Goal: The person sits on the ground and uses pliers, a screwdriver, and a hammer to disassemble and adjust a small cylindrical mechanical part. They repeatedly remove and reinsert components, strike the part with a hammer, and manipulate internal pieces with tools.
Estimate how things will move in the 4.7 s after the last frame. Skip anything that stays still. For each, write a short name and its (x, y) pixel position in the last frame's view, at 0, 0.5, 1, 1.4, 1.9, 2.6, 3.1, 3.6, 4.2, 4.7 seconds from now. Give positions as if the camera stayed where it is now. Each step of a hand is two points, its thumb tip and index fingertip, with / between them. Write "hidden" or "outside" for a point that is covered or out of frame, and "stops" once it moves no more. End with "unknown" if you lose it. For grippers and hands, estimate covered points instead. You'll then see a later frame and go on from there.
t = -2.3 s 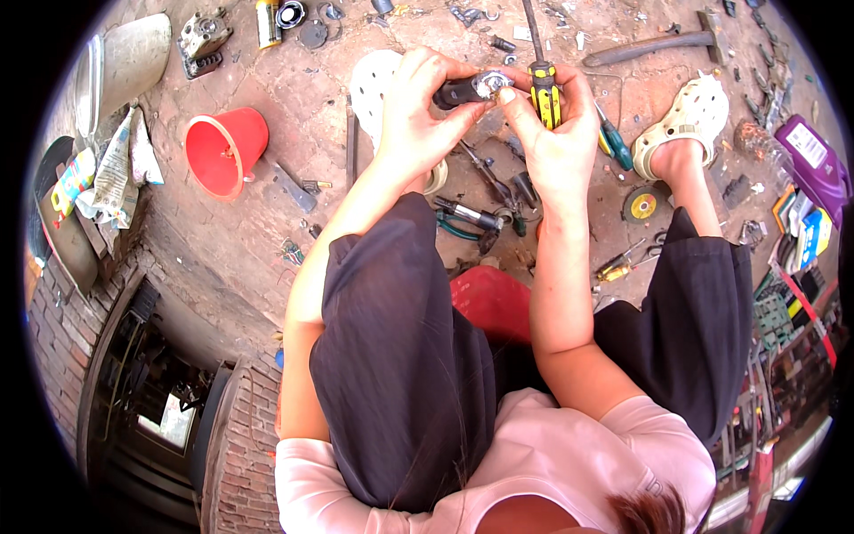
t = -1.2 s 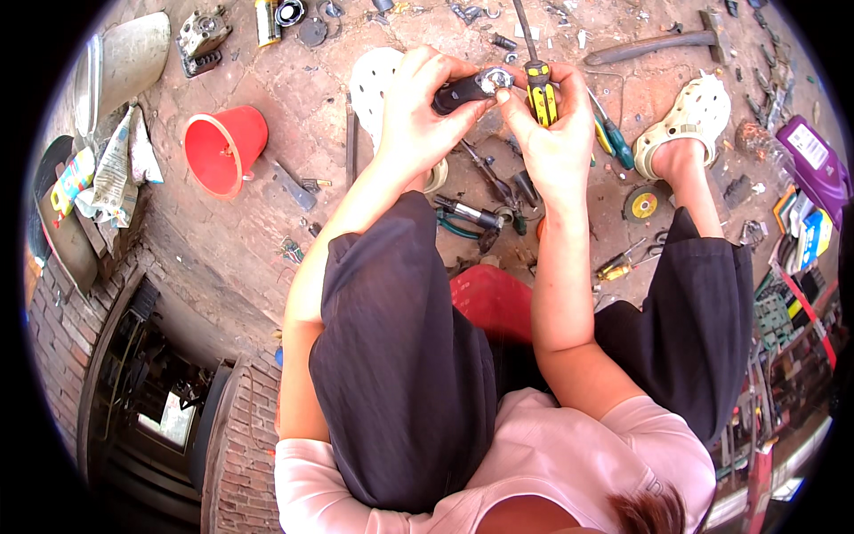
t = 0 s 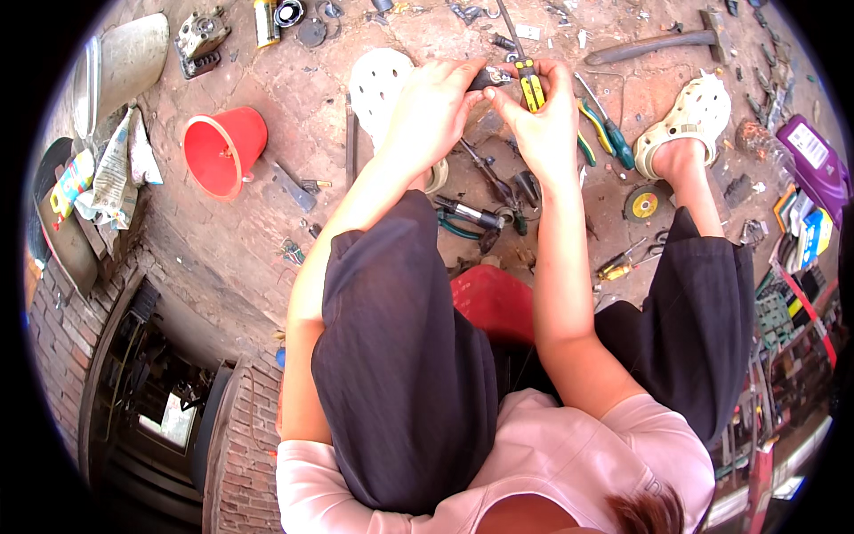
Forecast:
black cylindrical part with metal end: (486, 77) (471, 48) (454, 50) (438, 64) stops
yellow and black screwdriver: (524, 69) (528, 75) (531, 83) (503, 91) (562, 73) stops
long steel chisel: (351, 144) (351, 144) (349, 138) (349, 135) (348, 132) (258, 175) (374, 86) (399, 96) (369, 111) (367, 102)
left hand: (480, 96)/(482, 61) (467, 60)/(464, 39) (434, 54)/(434, 41) (421, 62)/(420, 49) (353, 121)/(339, 115) (206, 152)/(236, 180) (366, 67)/(376, 98) (420, 81)/(425, 79) (414, 85)/(400, 120) (391, 84)/(393, 102)
right hand: (489, 93)/(527, 70) (509, 84)/(528, 87) (508, 90)/(522, 90) (489, 102)/(502, 97) (565, 88)/(585, 81) (516, 144)/(533, 137) (505, 142)/(525, 137) stops

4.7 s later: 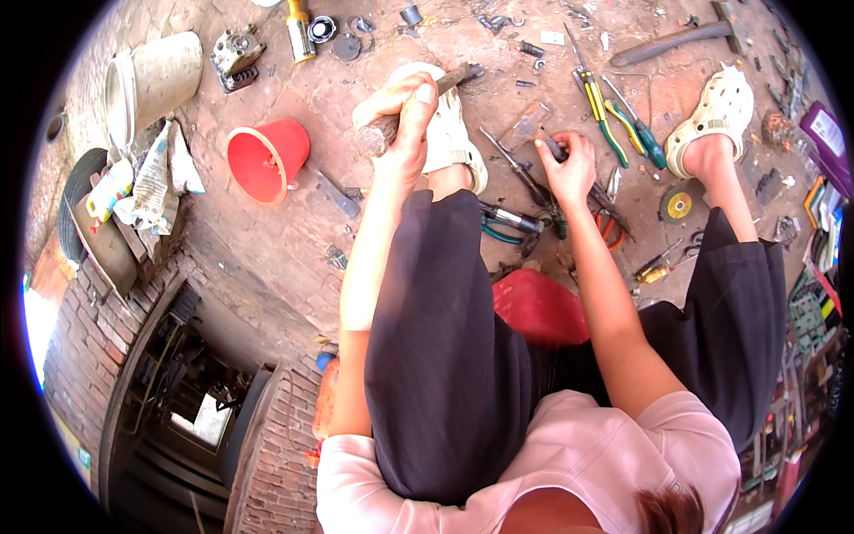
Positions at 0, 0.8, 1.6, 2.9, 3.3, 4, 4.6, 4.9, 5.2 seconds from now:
long steel chisel: (411, 109) (423, 98) (431, 74) (519, 60) (446, 46) (404, 77) (493, 72) (517, 48) (504, 57)
rusty hammer with dark handle: (551, 147) (554, 146) (536, 158) hidden outside (563, 262) outside hidden hidden
left hand: (430, 93)/(433, 110) (443, 76)/(449, 89) (463, 39)/(472, 59) (547, 41)/(534, 57) (467, 19)/(469, 56) (422, 34)/(423, 79) (521, 46)/(504, 72) (537, 34)/(526, 53) (535, 52)/(524, 70)
right hand: (538, 144)/(558, 143) (541, 151)/(563, 144) (556, 173)/(579, 177) (648, 500)/(629, 379) (674, 300)/(624, 310) (621, 234)/(594, 275) (685, 292)/(630, 321) (664, 476)/(652, 376) (745, 351)/(661, 328)

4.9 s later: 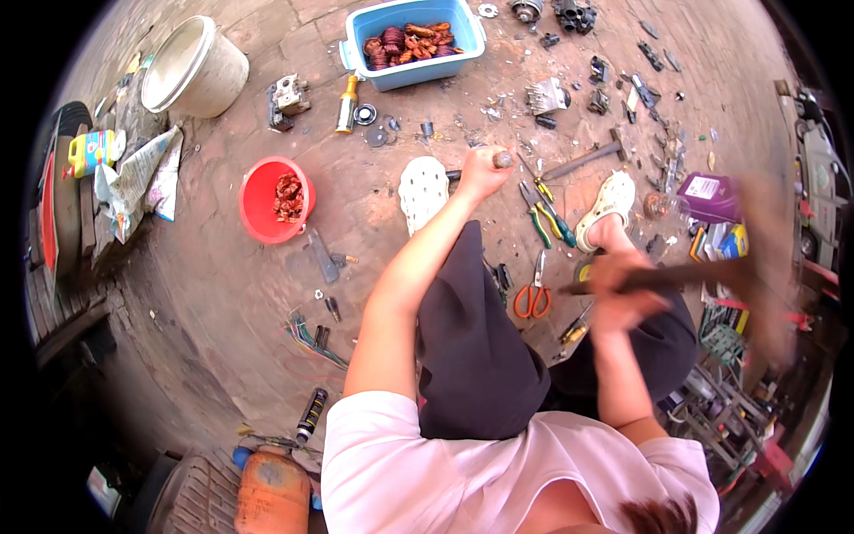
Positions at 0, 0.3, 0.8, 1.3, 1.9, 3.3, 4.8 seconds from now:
long steel chisel: (498, 160) (488, 165) (476, 176) (499, 205) (497, 208) (498, 191) (503, 203)
rusty hammer with dark handle: (707, 274) (646, 167) (551, 247) (569, 246) (559, 248) (558, 246) (612, 227)
left hand: (511, 152)/(501, 164) (508, 163)/(498, 175) (497, 176)/(492, 186) (528, 217)/(518, 220) (523, 227)/(516, 226) (527, 194)/(509, 200) (533, 207)/(521, 210)
right hand: (649, 288)/(612, 280) (641, 226)/(604, 259) (561, 276)/(549, 308) (579, 278)/(567, 307) (566, 278)/(555, 307) (569, 277)/(559, 306) (623, 260)/(598, 289)

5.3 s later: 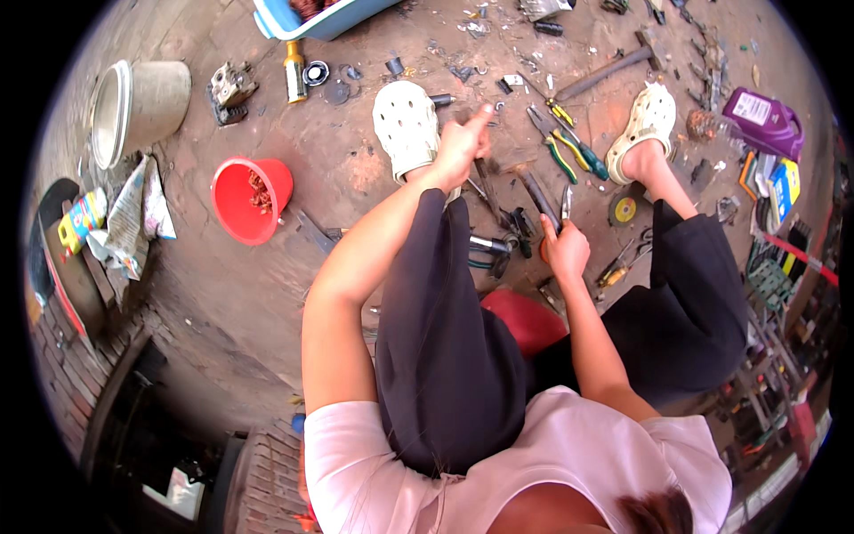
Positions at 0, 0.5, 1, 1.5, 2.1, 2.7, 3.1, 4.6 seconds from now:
black cylindrical part with metal end: (440, 100) hidden hidden hidden (668, 419) outside outside outside
long steel chisel: (480, 167) (465, 174) stops
left hand: (489, 112)/(478, 139) (445, 110)/(440, 101) (430, 101)/(429, 102) (428, 96)/(429, 94) (634, 405)/(679, 317) (571, 523)/outside (566, 532)/outside (583, 526)/outside
right hand: (544, 218)/(560, 236) (525, 205)/(531, 201) (513, 203)/(516, 201) (513, 199)/(514, 198) (688, 404)/(720, 377) outside outside outside

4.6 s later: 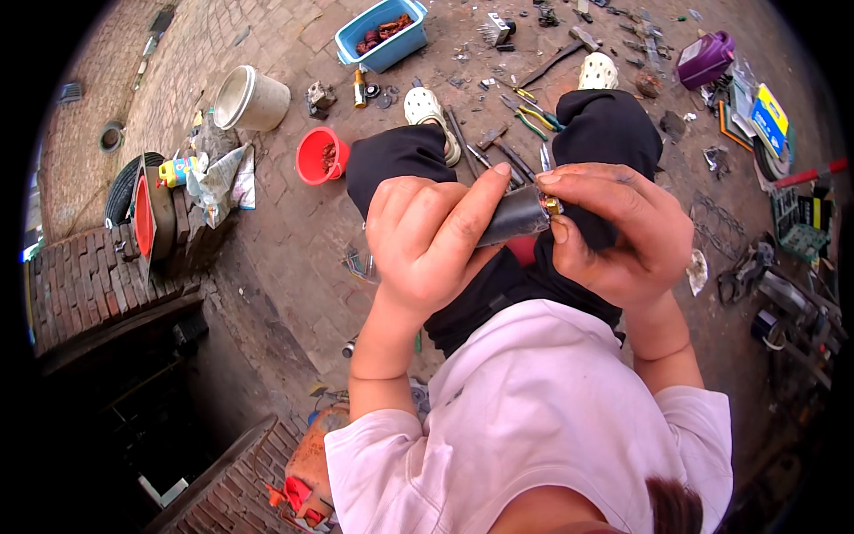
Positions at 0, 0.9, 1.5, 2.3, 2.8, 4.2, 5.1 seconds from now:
black cylindrical part with metal end: (507, 216) (491, 218) (482, 214) (470, 246) (459, 257) (473, 201) (425, 134)
left hand: (507, 224)/(501, 167) (488, 190)/(478, 164) (490, 199)/(485, 177) (435, 187)/(444, 183) (501, 223)/(484, 197) (497, 204)/(490, 187) (442, 130)/(448, 134)
right hand: (557, 211)/(557, 182) (541, 218)/(544, 202) (530, 224)/(534, 197) (512, 246)/(517, 217) (492, 274)/(490, 241) (523, 180)/(535, 167) (518, 211)/(529, 203)

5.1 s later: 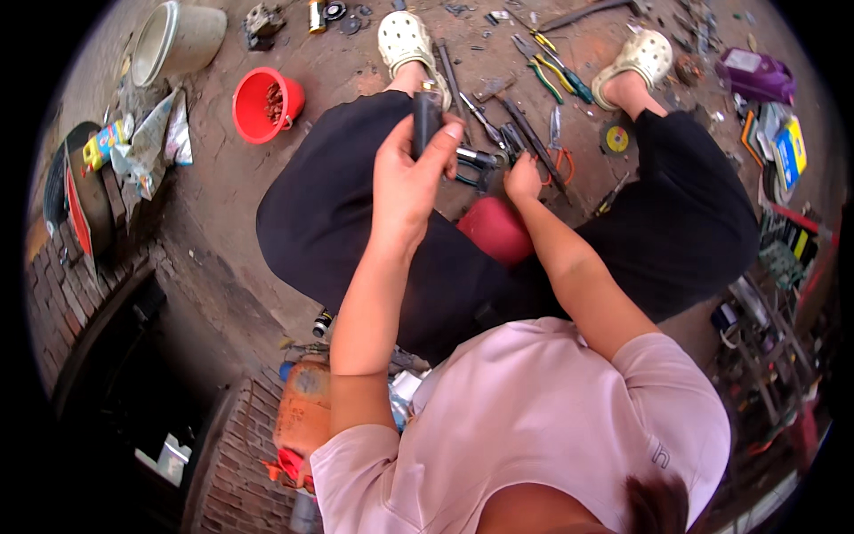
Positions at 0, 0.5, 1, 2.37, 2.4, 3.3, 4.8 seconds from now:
black cylindrical part with metal end: (427, 123) (471, 108) (483, 83) (474, 78) (475, 78) (480, 77) (483, 81)
dark-handled thin screwdriver: (486, 124) (519, 136) (539, 76) (497, 42) (497, 42) (507, 30) (506, 47)
left hand: (457, 123)/(461, 122) (476, 96)/(499, 103) (490, 80)/(484, 89) (477, 77)/(478, 90) (476, 77)/(477, 90) (484, 84)/(472, 78) (488, 89)/(477, 79)
right hand: (508, 168)/(523, 160) (521, 145)/(538, 146) (534, 88)/(539, 88) (494, 71)/(495, 71) (493, 71)/(495, 71) (510, 68)/(508, 67) (498, 78)/(502, 73)

